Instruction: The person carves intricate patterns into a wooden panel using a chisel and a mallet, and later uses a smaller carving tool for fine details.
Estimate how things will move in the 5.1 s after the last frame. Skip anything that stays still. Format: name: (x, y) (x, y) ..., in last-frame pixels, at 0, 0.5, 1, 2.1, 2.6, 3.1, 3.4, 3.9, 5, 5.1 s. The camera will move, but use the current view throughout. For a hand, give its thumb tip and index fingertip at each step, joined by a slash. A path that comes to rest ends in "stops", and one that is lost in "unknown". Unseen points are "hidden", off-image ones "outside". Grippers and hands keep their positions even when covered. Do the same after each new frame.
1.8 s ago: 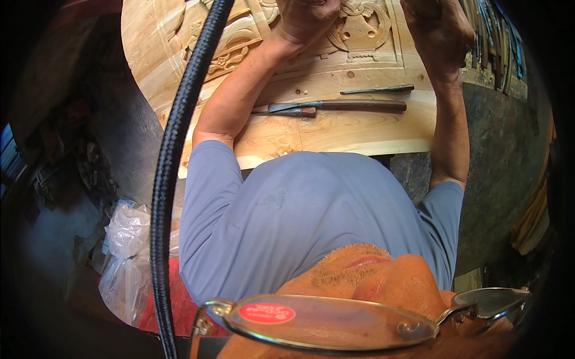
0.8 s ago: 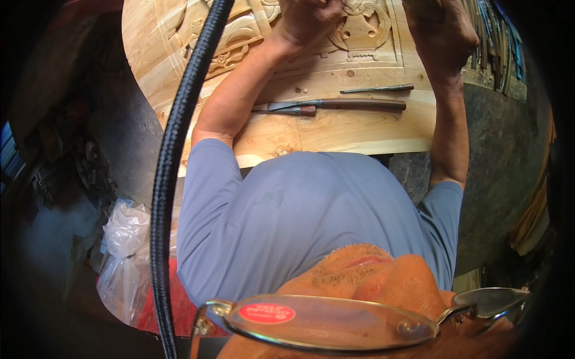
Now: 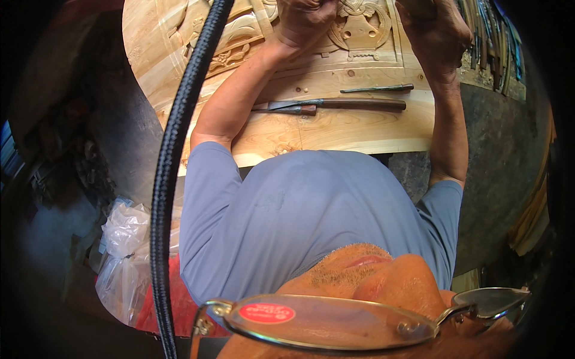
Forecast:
left hand: (334, 4)/outside (338, 1)/outside (337, 2)/outside outside outside outside outside outside outside outside

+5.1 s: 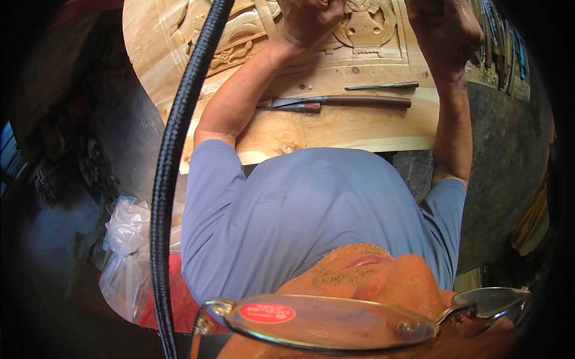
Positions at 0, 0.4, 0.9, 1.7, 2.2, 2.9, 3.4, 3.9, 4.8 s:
wooden mallet: (429, 6) (428, 7) (428, 6) (425, 6) (429, 7) (427, 6) (432, 7) (425, 4) (483, 54)

